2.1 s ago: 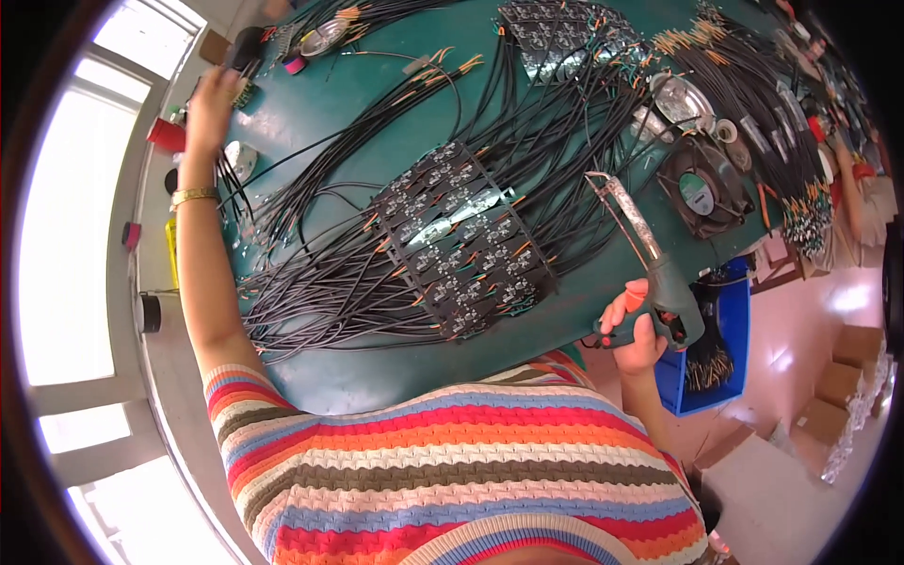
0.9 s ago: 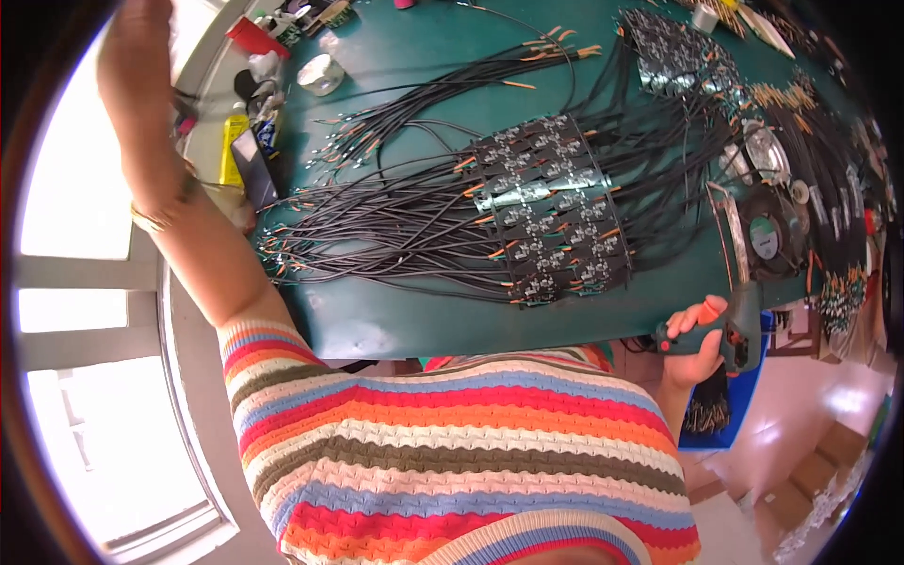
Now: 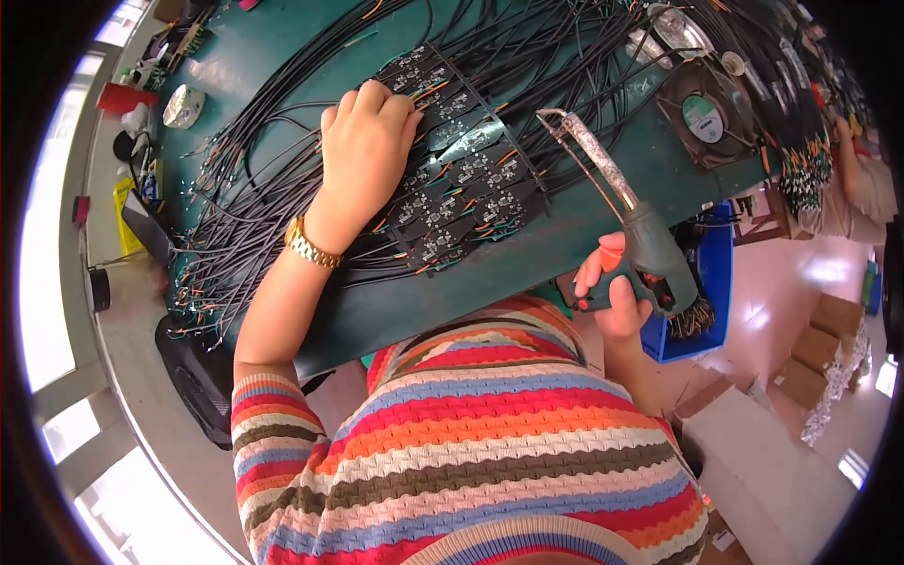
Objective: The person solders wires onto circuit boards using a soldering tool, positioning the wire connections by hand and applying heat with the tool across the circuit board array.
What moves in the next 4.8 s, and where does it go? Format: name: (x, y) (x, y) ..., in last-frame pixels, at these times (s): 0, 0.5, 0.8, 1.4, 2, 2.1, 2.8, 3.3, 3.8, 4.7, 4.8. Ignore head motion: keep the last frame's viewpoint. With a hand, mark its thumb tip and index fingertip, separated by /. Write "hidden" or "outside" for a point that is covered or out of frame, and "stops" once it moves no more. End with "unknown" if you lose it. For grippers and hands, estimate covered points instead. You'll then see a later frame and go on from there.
green soldering gun: (640, 223) (590, 273) (584, 305) (568, 323) (572, 326) (586, 327) (571, 297) (571, 304) (600, 295) (617, 252) (621, 248)
black cable with colored leads: (318, 177) (436, 215) (441, 238) (441, 242) (443, 240) (445, 238) (440, 234) (442, 233) hidden hidden hidden
left hand: (411, 116)/(407, 106) (431, 222)/(420, 220) (438, 243)/(426, 245) (436, 246)/(426, 251) (438, 243)/(428, 251) (436, 241)/(428, 246) (428, 239)/(419, 237) (433, 238)/(424, 238) (432, 233)/(422, 233) (389, 66)/(387, 53) (412, 120)/(410, 107)
right hand: (620, 284)/(606, 236) (564, 332)/(565, 286) (561, 350)/(554, 311) (540, 357)/(545, 334) (552, 350)/(551, 339) (554, 347)/(556, 338) (554, 361)/(549, 313) (556, 333)/(557, 325) (565, 359)/(567, 306) (609, 311)/(597, 258) (611, 311)/(596, 256)

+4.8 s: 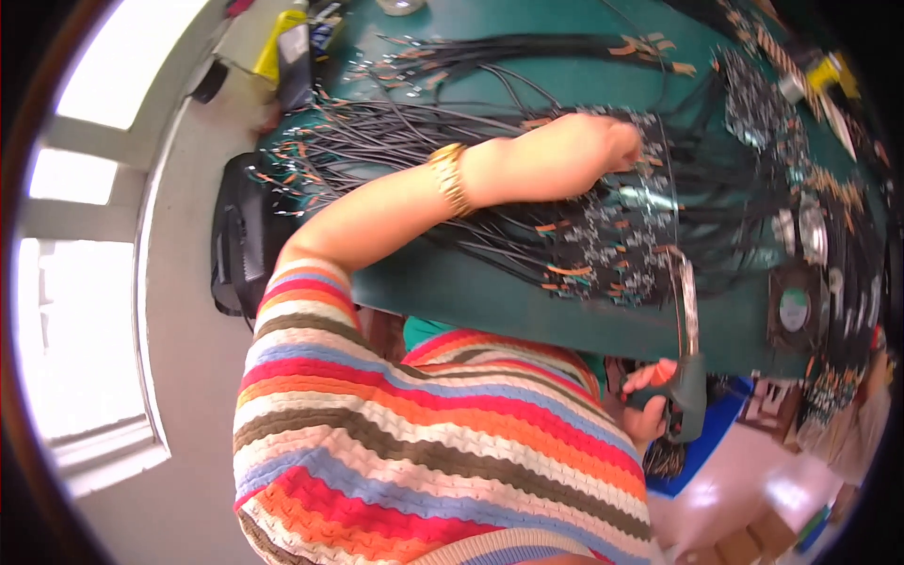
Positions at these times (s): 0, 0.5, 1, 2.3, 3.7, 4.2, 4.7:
green soldering gun: (691, 362) (655, 361) (631, 349) (630, 351) (650, 360) (632, 366) (626, 362)
black cable with colored leads: (508, 78) (471, 176) (468, 170) (468, 171) (469, 172) (473, 176) (475, 176)
left hand: (612, 162)/(618, 151) (566, 240)/(562, 231) (568, 221)/(554, 217) (568, 222)/(554, 217) (568, 221)/(556, 216) (571, 236)/(564, 231) (569, 243)/(569, 237)
right hand: (658, 406)/(667, 357) (619, 395)/(615, 376) (590, 391)/(611, 356) (591, 380)/(604, 367) (609, 397)/(627, 353) (598, 397)/(608, 376) (588, 396)/(602, 384)

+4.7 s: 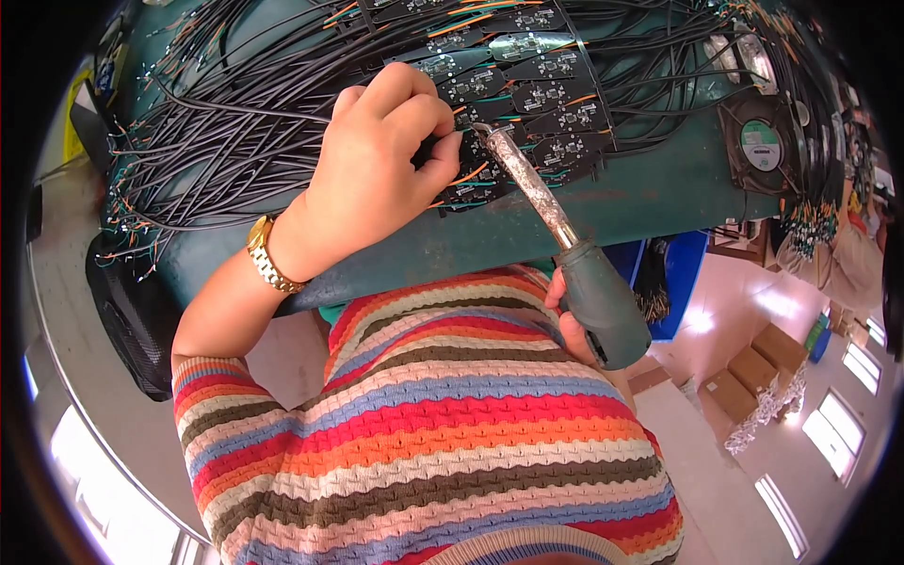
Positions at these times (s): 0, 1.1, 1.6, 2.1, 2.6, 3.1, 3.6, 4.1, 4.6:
green soldering gun: (576, 257) (617, 259) (640, 231) (629, 226) (621, 232) (639, 241) (646, 239) (644, 281) (608, 288)
black cable with colored leads: (294, 116) (295, 113) (263, 112) hidden hidden hidden hidden hidden hidden
black cable with colored leads: hidden hidden hidden hidden hidden (383, 76) (510, 81) (546, 147) (533, 146)
left hand: (447, 141)/(443, 135) (453, 138)/(445, 132) (454, 142)/(449, 141) (415, 14)/(388, 12) unknown
right hand: (544, 316)/(556, 288) (579, 306)/(577, 275) (613, 305)/(604, 234) (609, 291)/(599, 231) (606, 290)/(586, 230) (610, 303)/(600, 240) (622, 303)/(608, 236) (610, 338)/(600, 278) (579, 333)/(575, 310)

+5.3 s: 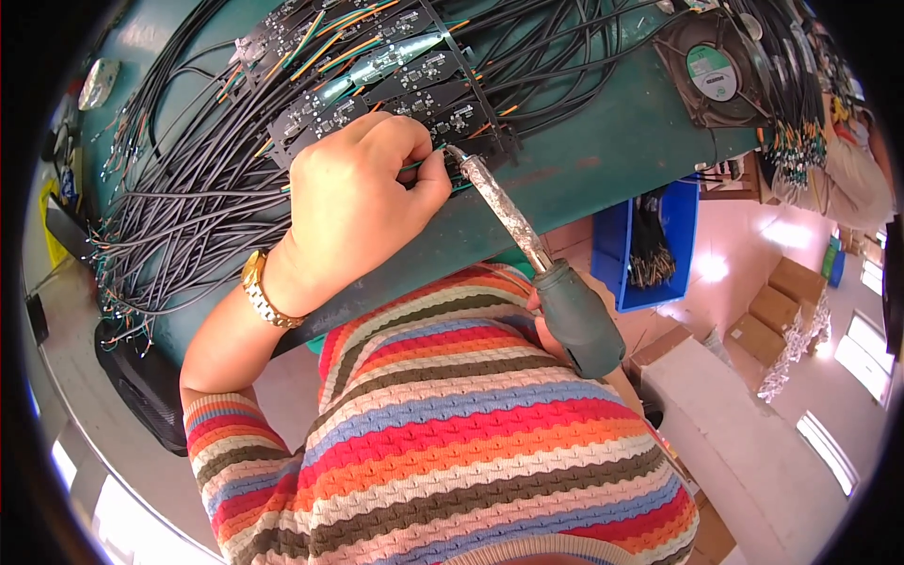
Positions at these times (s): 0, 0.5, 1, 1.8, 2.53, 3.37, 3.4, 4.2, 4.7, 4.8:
green soldering gun: (554, 277) (605, 279) (579, 287) (547, 281) (566, 288) (559, 282) (559, 282) (609, 263) (615, 243) (606, 239)
black cable with colored leads: (432, 153) (439, 151) (452, 171) (447, 164) (449, 163) (449, 166) (448, 167) hidden hidden hidden
left hand: (428, 153)/(418, 154) (427, 155)/(416, 158) (429, 169)/(432, 168) (430, 167)/(427, 170) (430, 168)/(427, 174) (428, 174)/(427, 171) (427, 172)/(425, 170) (435, 166)/(431, 168) (357, 37)/(341, 34) (360, 35)/(345, 31)
right hand: (521, 312)/(534, 283) (559, 309)/(560, 294) (543, 317)/(545, 294) (511, 306)/(519, 298) (530, 307)/(532, 294) (532, 324)/(531, 299) (531, 325)/(531, 298) (567, 317)/(562, 270) (577, 299)/(579, 245) (574, 295)/(571, 251)

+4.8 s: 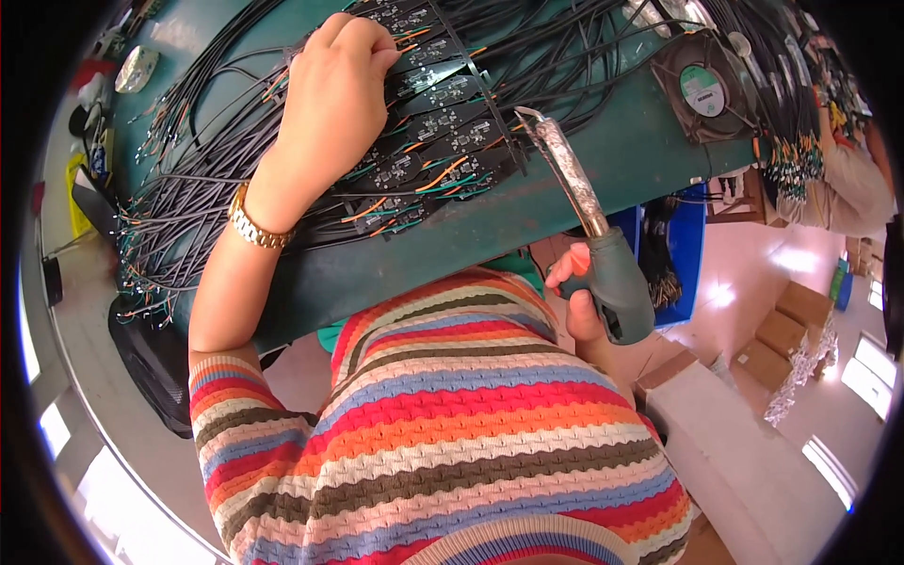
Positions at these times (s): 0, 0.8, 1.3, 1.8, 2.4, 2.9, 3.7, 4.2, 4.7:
green soldering gun: (605, 243) (621, 185) (572, 234) (576, 239) (569, 249) (598, 252) (572, 231) (565, 231) (562, 232)
black cable with colored leads: (400, 51) (421, 91) (403, 122) (407, 128) (410, 136) (414, 134) (405, 128) stops
left hand: (394, 55)/(382, 50) (415, 99)/(403, 94) (418, 117)/(403, 118) (426, 129)/(411, 126) (424, 137)/(411, 135) (426, 136)/(413, 134) (427, 123)/(410, 125) stops
right hand: (575, 294)/(573, 255) (603, 271)/(580, 208) (544, 295)/(544, 268) (549, 299)/(545, 275) (552, 298)/(548, 285) (561, 321)/(560, 268) (552, 297)/(545, 246) (539, 298)/(543, 270) (536, 290)/(549, 265)

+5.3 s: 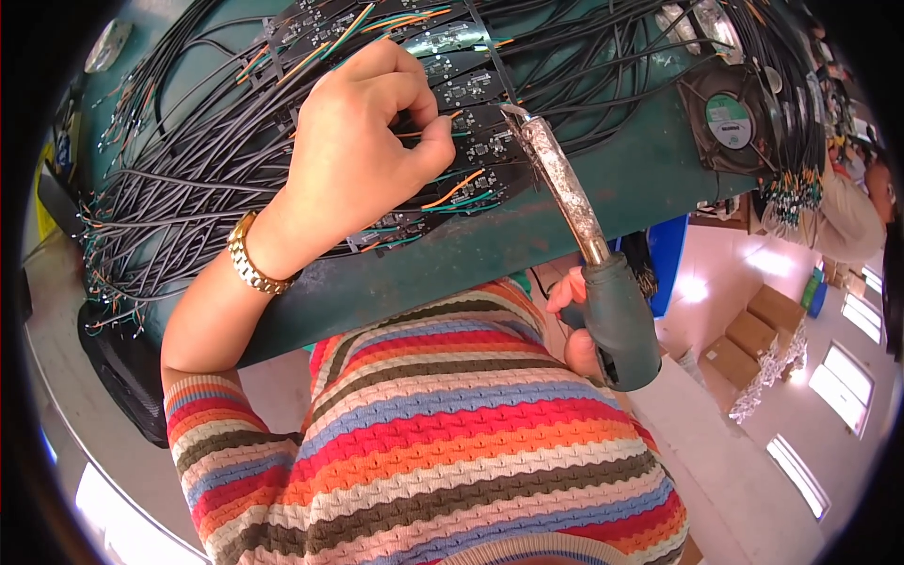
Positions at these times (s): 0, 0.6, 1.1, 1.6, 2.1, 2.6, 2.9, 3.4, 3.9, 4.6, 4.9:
green soldering gun: (605, 268) (577, 263) (618, 280) (616, 237) (642, 198) (517, 221) (517, 222) (528, 229) (552, 225) (517, 191) (515, 194)
black cable with colored leads: (415, 134) (432, 134) (431, 134) (329, 173) stops
black cable with colored leads: hidden hidden hidden (377, 56) (302, 52) (303, 134) (316, 133) (329, 131) (332, 127) (313, 123) (318, 124)
left hand: (435, 126)/(416, 126) (438, 131)/(436, 124) (439, 130)/(438, 120) (392, 67)/(378, 56) (304, 19)/(304, 19) (325, 127)/(320, 121) (334, 129)/(329, 124) (335, 131)/(330, 127) (340, 130)/(331, 123) (326, 115)/(318, 110) (330, 116)/(319, 113)
right hand: (567, 336)/(565, 271) (569, 331)/(555, 289) (582, 331)/(575, 286) (587, 311)/(580, 247) (614, 296)/(591, 225) (505, 289)/(502, 231) (496, 310)/(496, 262) (501, 313)/(503, 279) (513, 308)/(520, 286) (497, 299)/(501, 238) (492, 318)/(493, 260)

